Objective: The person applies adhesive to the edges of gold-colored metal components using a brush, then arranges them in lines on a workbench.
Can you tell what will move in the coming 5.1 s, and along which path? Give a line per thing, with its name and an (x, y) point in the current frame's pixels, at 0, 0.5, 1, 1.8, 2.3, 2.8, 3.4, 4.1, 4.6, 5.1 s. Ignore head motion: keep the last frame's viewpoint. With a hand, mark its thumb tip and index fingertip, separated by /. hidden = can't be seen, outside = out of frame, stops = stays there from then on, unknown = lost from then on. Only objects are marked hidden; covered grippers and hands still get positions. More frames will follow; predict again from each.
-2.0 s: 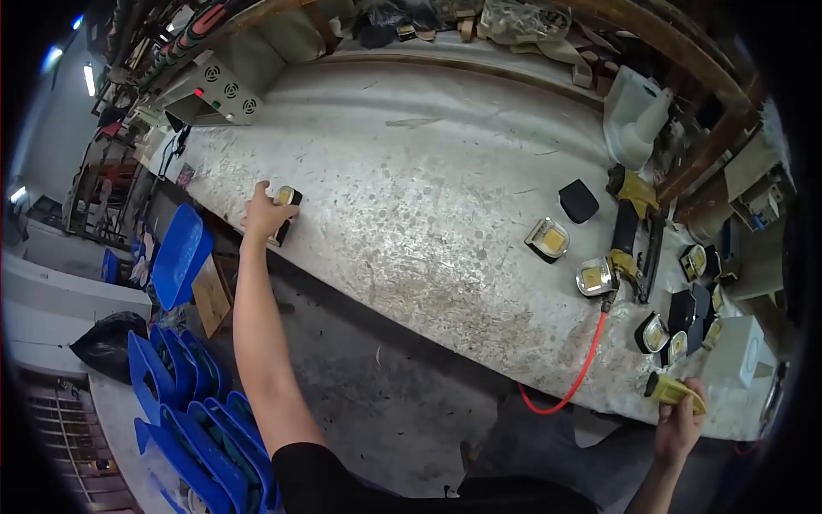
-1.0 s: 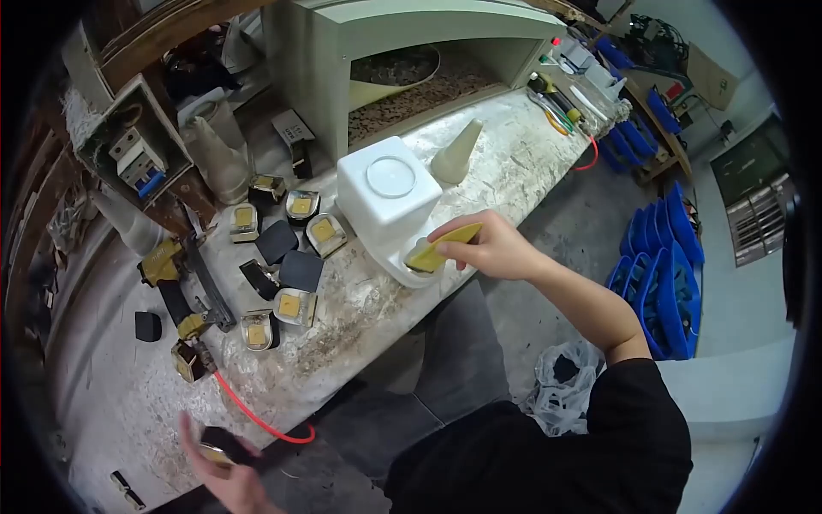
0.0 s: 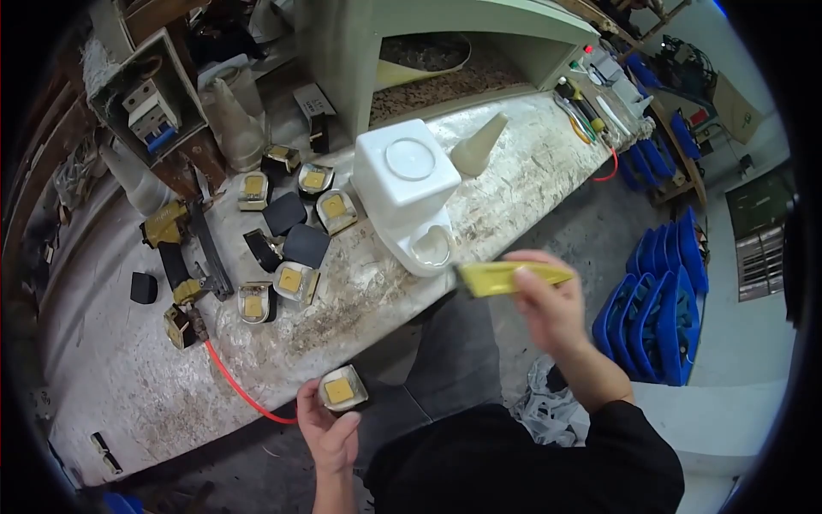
yellow glue brush: (509, 276) (485, 396) (481, 452) (396, 469) outside (362, 500) (315, 330) (293, 279) (309, 250) (399, 282)
black and gold heel piece: (342, 388) (399, 393) (376, 401) (320, 466) (307, 502) (283, 484) (144, 376) (75, 419) (81, 415) (81, 415)
black and gold heel piece: (144, 288) (144, 288) (144, 288) (144, 288) (144, 288) (144, 288) (144, 288) (144, 288) (144, 288) (155, 349)
left hand: (355, 420)/(315, 376) (421, 392)/(391, 426) (395, 401)/(374, 439) (358, 489)/(286, 458) outside/(275, 468) (269, 508)/(241, 451) (162, 389)/(122, 383) (83, 424)/(65, 423) (97, 333)/(77, 299) (173, 365)/(124, 333)
right hand: (520, 275)/(508, 256) (495, 395)/(485, 381) (486, 449)/(478, 443) (422, 467)/(397, 490) outside (399, 479)/(376, 503) (328, 325)/(305, 300) (299, 273)/(284, 251) (341, 254)/(304, 221) (428, 266)/(395, 233)

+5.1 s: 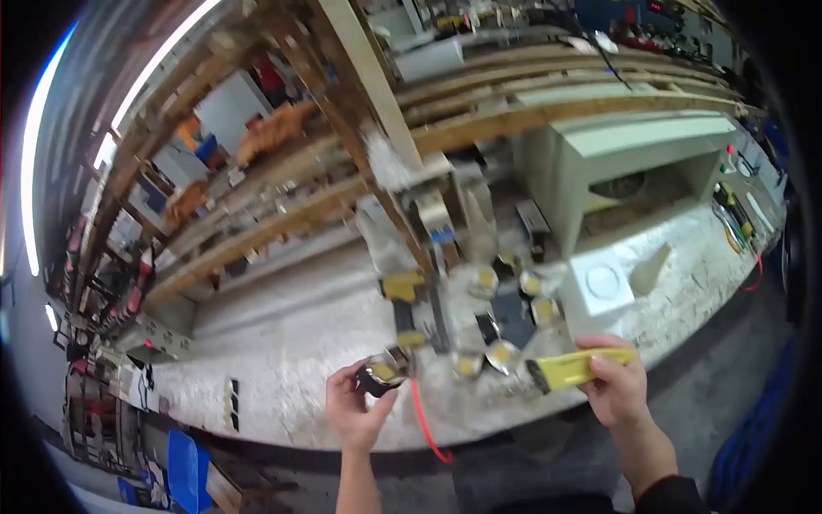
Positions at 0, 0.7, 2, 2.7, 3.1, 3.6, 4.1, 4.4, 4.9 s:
yellow glue brush: (578, 368) (604, 461) outside (530, 507) (546, 476) (490, 425) (501, 390) (530, 378) (635, 355)
black and gold heel piece: (379, 377) (512, 465) (502, 499) (470, 500) (344, 385) (328, 383) (225, 367) (227, 372) (244, 379)
left hand: (400, 390)/(369, 358) (536, 468)/(525, 497) outside/(492, 475) outside/(473, 465) (336, 398)/(336, 375) (337, 387)/(298, 377) (228, 372)/(202, 363) (225, 375)/(203, 367) (394, 390)/(383, 364)
right hand: (595, 360)/(582, 339) (609, 465)/(606, 453) outside (577, 494)/(558, 510) (559, 484)/(551, 484) (500, 422)/(497, 417) (507, 388)/(518, 379) (537, 374)/(545, 365) (642, 355)/(635, 344)

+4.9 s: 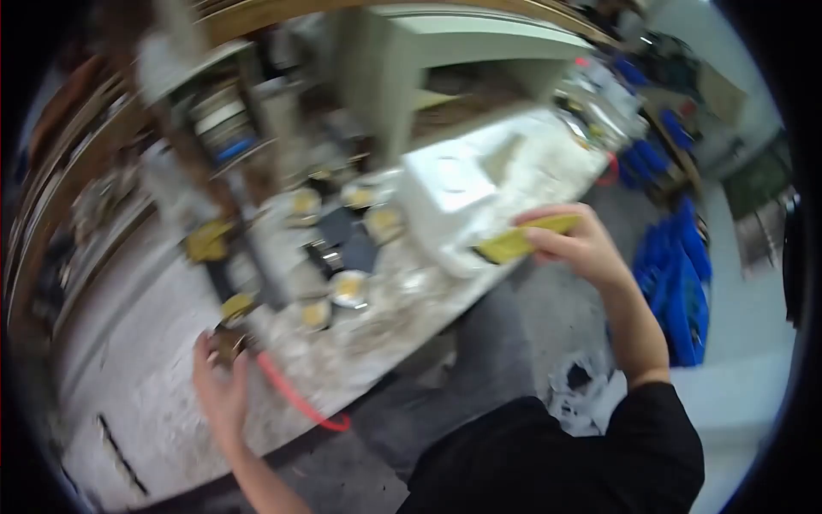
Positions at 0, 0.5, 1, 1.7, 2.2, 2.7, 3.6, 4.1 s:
yellow glue brush: (521, 239) (488, 241) (509, 241) (541, 343) (550, 364) (533, 414) (499, 428) (522, 346)
black and gold heel piece: (229, 344) (373, 349) (389, 342) (469, 361) (459, 375) (473, 404) (427, 438) (309, 346)
left hand: (242, 364)/(216, 336) (389, 362)/(355, 334) (404, 357)/(374, 331) (483, 358)/(486, 385) (470, 373)/(475, 406) (490, 415)/(464, 416) (434, 479)/(398, 409) (322, 372)/(291, 343)
right hand: (531, 237)/(517, 228) (494, 242)/(482, 241) (514, 240)/(503, 235) (552, 344)/(540, 331) (566, 365)/(565, 354) (563, 381)/(558, 391) (554, 412)/(546, 427) (533, 349)/(523, 345)

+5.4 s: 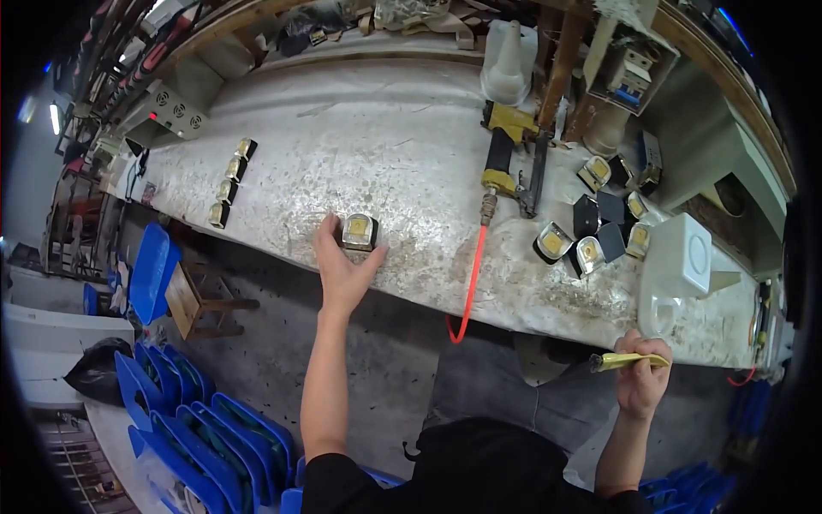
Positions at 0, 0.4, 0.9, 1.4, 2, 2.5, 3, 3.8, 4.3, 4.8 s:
yellow glue brush: (625, 360) (636, 323) (621, 301) (673, 312) (724, 370) (683, 329) (693, 315) (687, 346) (677, 341) (682, 353)
black and gold heel piece: (358, 231) (299, 173) (255, 131) (257, 138) (257, 138) (258, 135) (258, 140) (267, 139) stops
black and gold heel piece: (552, 243) (552, 243) (552, 243) (552, 243) (552, 243) (552, 243) (552, 243) (545, 278) (563, 360) (569, 363)
left hand: (377, 251)/(336, 219) (309, 189)/(265, 172) (259, 137)/(234, 123) (239, 125)/(220, 103) (538, 260)/(549, 218) (266, 133)/(245, 113) (260, 143)/(240, 129) (552, 298)/(543, 254) (560, 380)/(567, 330) (563, 390)/(567, 342)
right hand: (638, 371)/(637, 354) (653, 327)/(649, 315) (637, 300)/(636, 294) (684, 317)/(681, 303) (730, 386)/(734, 360) (703, 342)/(696, 318) (712, 332)/(706, 304) (690, 351)/(687, 341) (681, 343)/(674, 339) (685, 363)/(684, 352)

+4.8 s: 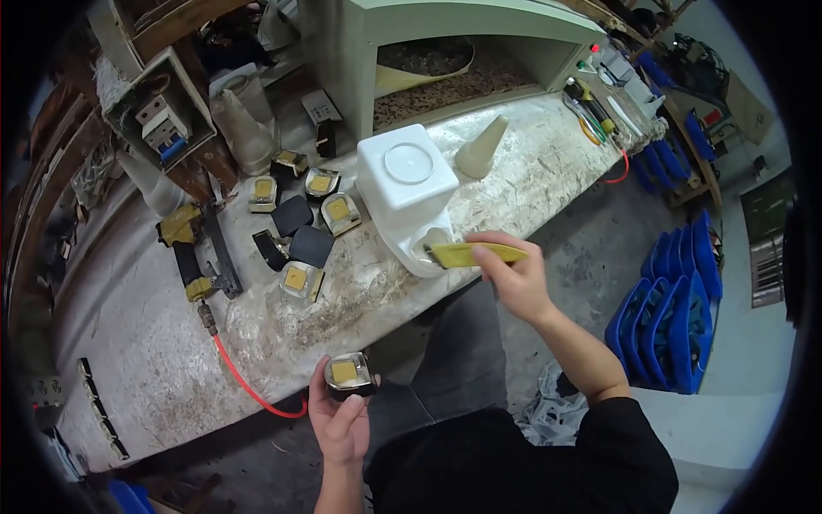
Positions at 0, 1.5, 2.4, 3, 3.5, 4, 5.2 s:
yellow glue brush: (470, 254) (465, 430) (407, 508) (415, 483) (366, 417) (323, 334) (458, 264)
black and gold heel piece: (348, 374) (384, 415) (358, 467) (312, 452) (162, 367) (109, 436) (119, 444)
left hand: (360, 404)/(331, 359) (411, 416)/(389, 463) (372, 508)/(324, 447) (306, 486)/(275, 426) (159, 387)/(138, 376) (120, 438)/(108, 456) (313, 305)/(287, 281)
right hand: (484, 261)/(473, 250) (487, 423)/(473, 420) (474, 503)/outside (452, 466)/(435, 480) (384, 426)/(368, 407) (340, 340)/(332, 311) (486, 252)/(457, 230)

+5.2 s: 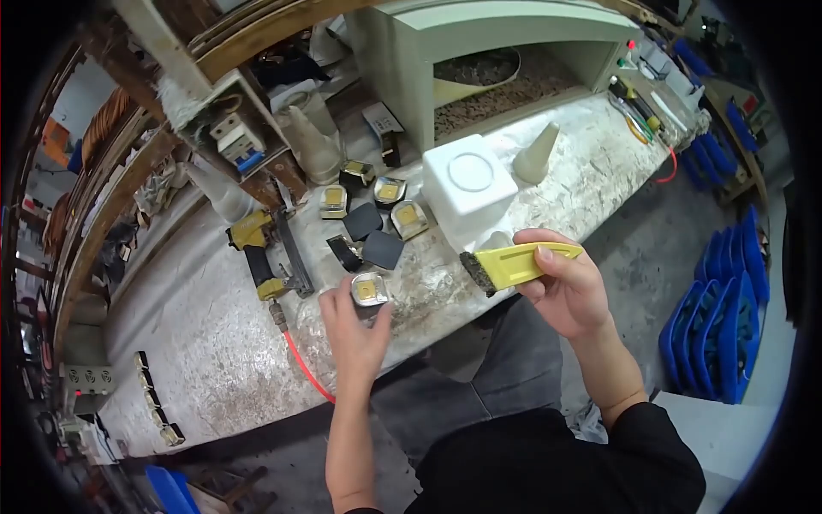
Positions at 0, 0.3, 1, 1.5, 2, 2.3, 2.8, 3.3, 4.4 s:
yellow glue brush: (516, 265) (524, 276) (529, 384) (539, 391) (487, 445) (486, 504) outside (466, 445) (387, 364)
black and gold heel piece: (369, 292) (368, 307) (444, 391) (443, 390) (435, 418) (423, 452) (398, 482) (235, 361) (148, 406)
left hand: (382, 305)/(358, 282) (379, 326)/(352, 302) (473, 384)/(456, 431) (461, 389)/(437, 443) (459, 435)/(386, 441) (443, 480)/(363, 431) outside/(349, 450) (239, 387)/(208, 345) (155, 411)/(132, 416)
right hand: (541, 253)/(515, 234) (545, 270)/(522, 254) (540, 390)/(530, 371) (567, 407)/(562, 403) (551, 448)/(537, 461) (521, 467)/(506, 479) (506, 489)/(494, 509) (487, 448)/(472, 451) (400, 367)/(396, 347)

